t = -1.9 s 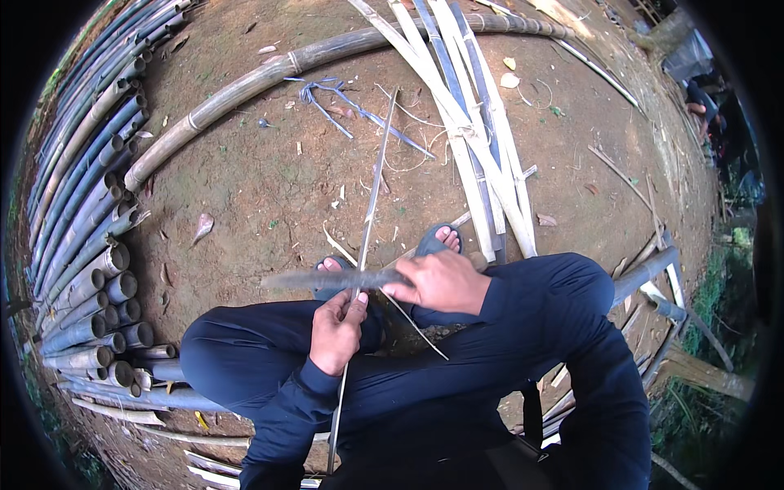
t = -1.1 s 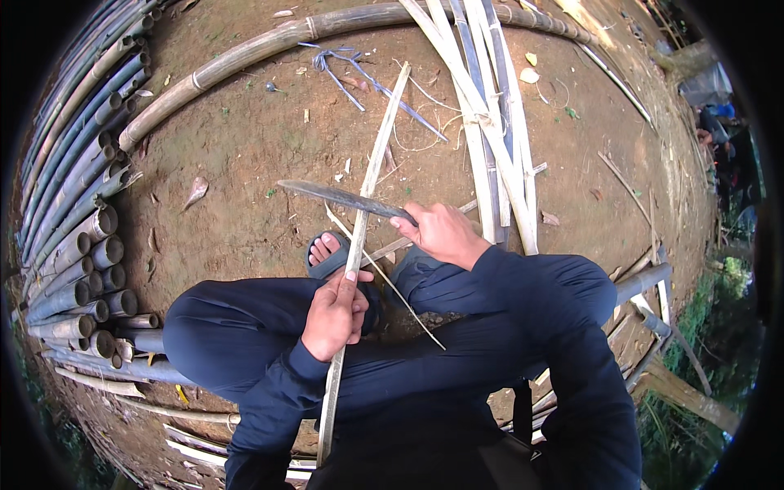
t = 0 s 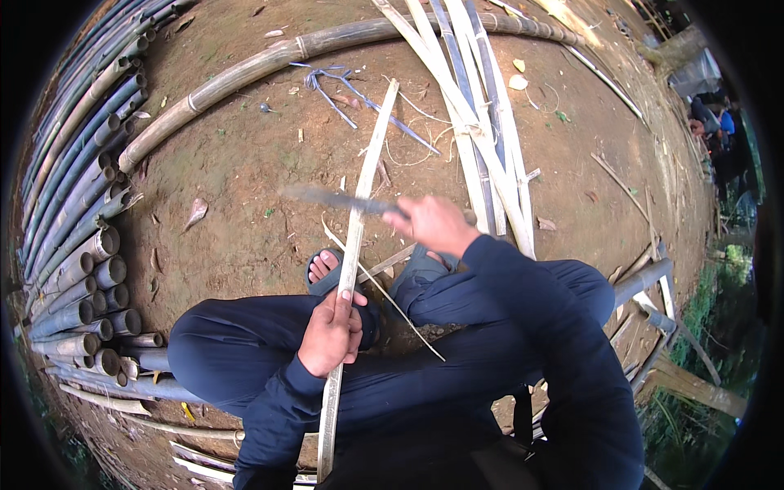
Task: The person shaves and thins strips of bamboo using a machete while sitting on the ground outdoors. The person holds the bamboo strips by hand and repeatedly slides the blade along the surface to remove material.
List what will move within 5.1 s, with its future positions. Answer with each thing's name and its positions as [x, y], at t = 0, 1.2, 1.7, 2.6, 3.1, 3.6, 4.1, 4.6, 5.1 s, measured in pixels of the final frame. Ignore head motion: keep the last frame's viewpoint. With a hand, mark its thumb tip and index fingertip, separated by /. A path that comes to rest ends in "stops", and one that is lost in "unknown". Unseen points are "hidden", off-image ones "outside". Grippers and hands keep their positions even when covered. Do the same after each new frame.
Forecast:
machete with wooden handle: [370, 206] [464, 155] [472, 144] [389, 219] [421, 167] [380, 248] [484, 109] [449, 129] [443, 167]
bamboo strip, pale with one dark side: [349, 269] [406, 214] [415, 202] [369, 197] [387, 211] [388, 205] [400, 215] [396, 220] [389, 197]
left hand: [344, 291]/[362, 305] [341, 346]/[357, 358] [382, 255]/[396, 270] [355, 247]/[366, 262] [366, 267]/[378, 282] [363, 272]/[374, 290] [360, 306]/[365, 320] [358, 312]/[365, 325] [360, 304]/[365, 314]
right hand: [387, 216]/[408, 216] [428, 169]/[437, 194] [439, 164]/[442, 185] [396, 247]/[428, 218] [435, 201]/[462, 192] [409, 247]/[437, 227] [484, 143]/[495, 153] [455, 172]/[475, 178] [430, 193]/[442, 201]

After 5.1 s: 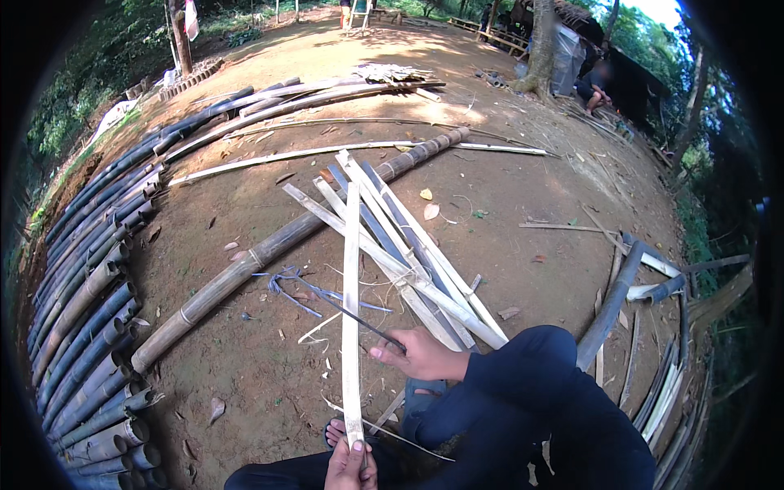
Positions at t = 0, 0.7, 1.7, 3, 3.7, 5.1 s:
machete with wooden handle: [377, 332] [350, 377] [366, 364] [356, 405] [354, 411] [356, 429]
bamboo strip, pale with one dark side: [350, 367] [340, 367] [339, 380] [352, 387] [343, 393] [345, 379]
left hand: [360, 445]/[367, 450] [344, 433]/[357, 436] [350, 443]/[360, 445] [359, 439]/[372, 449] [350, 436]/[362, 444] [346, 442]/[362, 445]
right hand: [374, 354]/[390, 354] [365, 405]/[375, 392] [377, 386]/[396, 365] [381, 411]/[399, 392] [376, 420]/[376, 404] [365, 440]/[381, 412]

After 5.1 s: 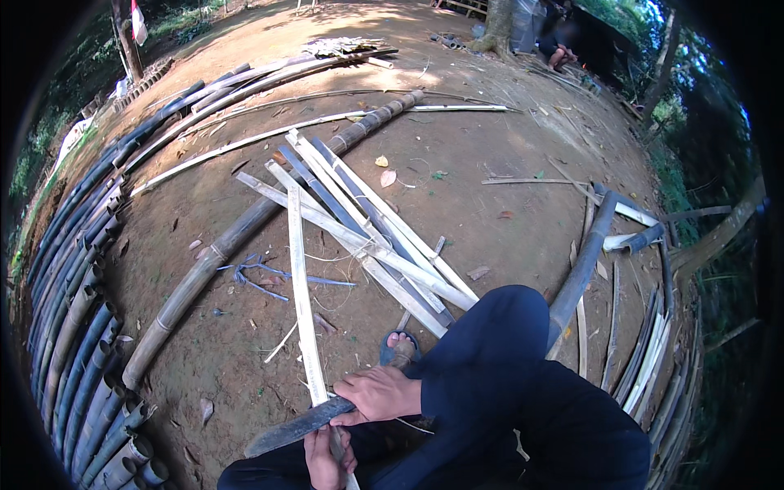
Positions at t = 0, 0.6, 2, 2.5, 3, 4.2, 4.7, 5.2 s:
machete with wooden handle: [328, 410] [331, 348] [336, 385] [384, 320] [386, 354] [376, 354] [368, 351] [384, 275]
bamboo strip, pale with one dark side: [310, 361] [305, 366] [315, 368] [316, 372] [353, 357] [364, 354] [359, 346] [366, 353]
left hand: [321, 425]/[336, 426] [319, 421]/[335, 427] [326, 422]/[342, 428] [323, 418]/[338, 421] [349, 417]/[365, 417] [358, 382]/[377, 392] [356, 377]/[375, 388] [359, 401]/[377, 413]
right hand: [337, 421]/[351, 390] [333, 346]/[359, 324] [342, 391]/[367, 370] [362, 316]/[373, 335] [370, 357]/[367, 353] [395, 368]/[414, 350] [387, 358]/[407, 332] [404, 310]/[426, 297]

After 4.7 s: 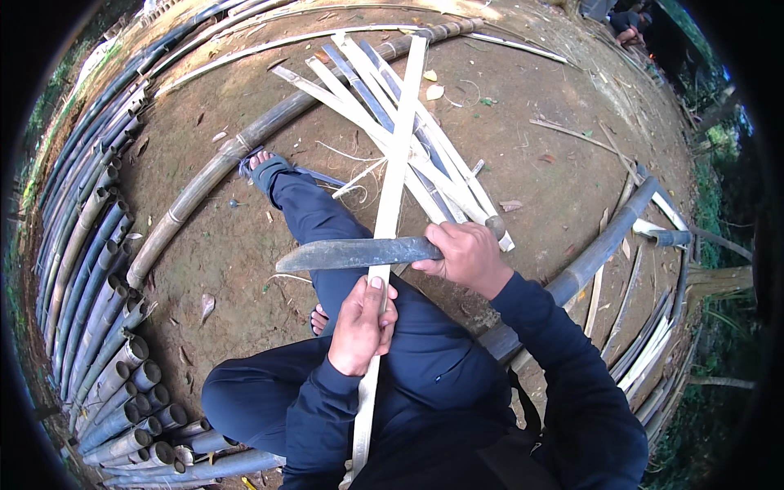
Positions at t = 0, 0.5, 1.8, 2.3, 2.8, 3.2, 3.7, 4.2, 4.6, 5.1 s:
machete with wooden handle: [392, 251] [424, 174] [381, 264] [396, 216] [392, 223] [387, 242] [432, 135] [431, 136] [443, 126] [386, 160]
bamboo strip, pale with one dark side: [385, 243] [390, 253] [377, 251] [376, 290] [375, 307] [379, 326] [378, 330] [373, 334] [365, 320] [324, 243]
left hand: [375, 277]/[393, 294] [372, 304]/[388, 322] [372, 329]/[382, 341] [373, 359]/[376, 368] [375, 378]/[368, 386] [375, 395]/[367, 403] [371, 402]/[365, 408] [366, 406]/[366, 412] [361, 412]/[361, 414] [332, 305]/[327, 301]
right hand: [411, 263]/[437, 239] [439, 214]/[463, 207] [408, 264]/[436, 245] [418, 241]/[445, 229] [410, 245]/[436, 227] [412, 236]/[435, 225] [445, 152]/[459, 160] [436, 150]/[453, 147] [461, 138]/[472, 152] [425, 193]/[450, 160]

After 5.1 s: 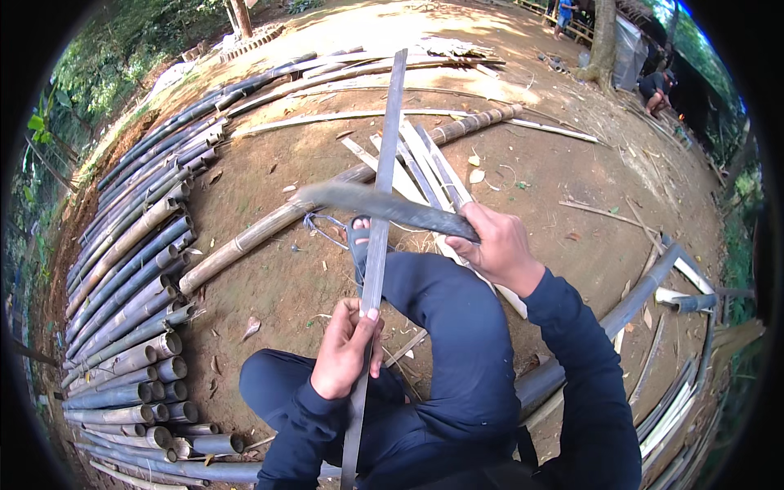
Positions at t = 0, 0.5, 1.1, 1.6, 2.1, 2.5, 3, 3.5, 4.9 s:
machete with wooden handle: [423, 218] [384, 275] [413, 192] [431, 173] [397, 281] [401, 242] [415, 194] [451, 163] [473, 158]
bamboo strip, pale with one dark side: [375, 269] [370, 249] [398, 255] [409, 266] [385, 263] [389, 267] [403, 274] [416, 290] [412, 319]
left hand: [372, 312]/[369, 313] [362, 262]/[383, 270] [380, 265]/[397, 279] [393, 288]/[405, 302] [373, 287]/[387, 301] [380, 289]/[393, 302] [390, 304]/[399, 316] [395, 331]/[404, 344] [385, 373]/[394, 384]
right hand: [445, 239]/[466, 222] [403, 291]/[423, 252] [435, 217]/[460, 208] [448, 200]/[471, 200] [412, 287]/[437, 261] [423, 250]/[448, 234] [438, 217]/[461, 211] [467, 179]/[486, 187] [469, 154]/[462, 177]

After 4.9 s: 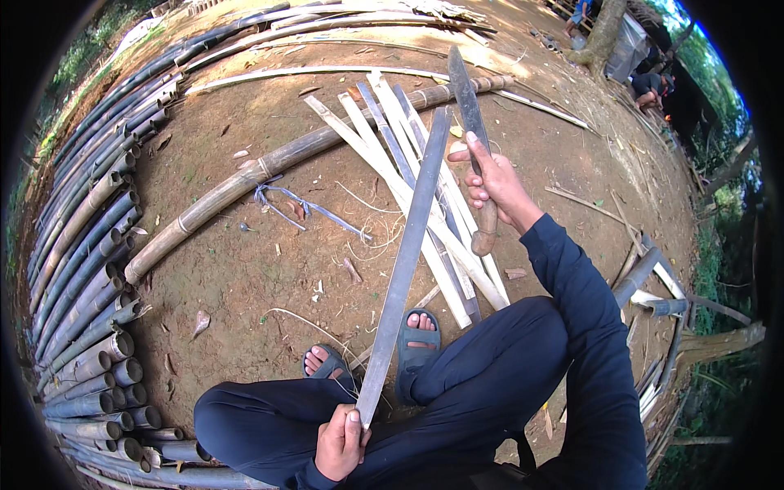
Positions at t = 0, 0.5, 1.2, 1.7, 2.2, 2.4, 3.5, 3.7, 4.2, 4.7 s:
machete with wooden handle: [477, 141] [495, 145] [488, 160] [364, 283] [357, 305] [353, 314] [357, 286] [367, 245] [367, 267] [401, 202]
bamboo strip, pale with one dark side: [385, 343] [405, 345] [371, 322] [334, 306] [339, 297] [340, 297] [337, 313] [337, 318] [333, 315] [337, 323]
left hand: [355, 411]/[366, 419] [361, 427]/[370, 433] [363, 406]/[360, 400] [339, 321]/[337, 291] [349, 330]/[339, 300] [351, 331]/[340, 303] [347, 340]/[334, 307] [351, 347]/[337, 312] [345, 352]/[330, 318] [349, 362]/[333, 328]
right hand: [474, 137]/[457, 163] [484, 128]/[478, 147] [479, 143]/[466, 166] [379, 306]/[403, 288] [378, 329]/[378, 290] [383, 328]/[375, 288] [385, 302]/[382, 266] [398, 258]/[397, 229] [395, 277]/[393, 243] [423, 226]/[427, 205]

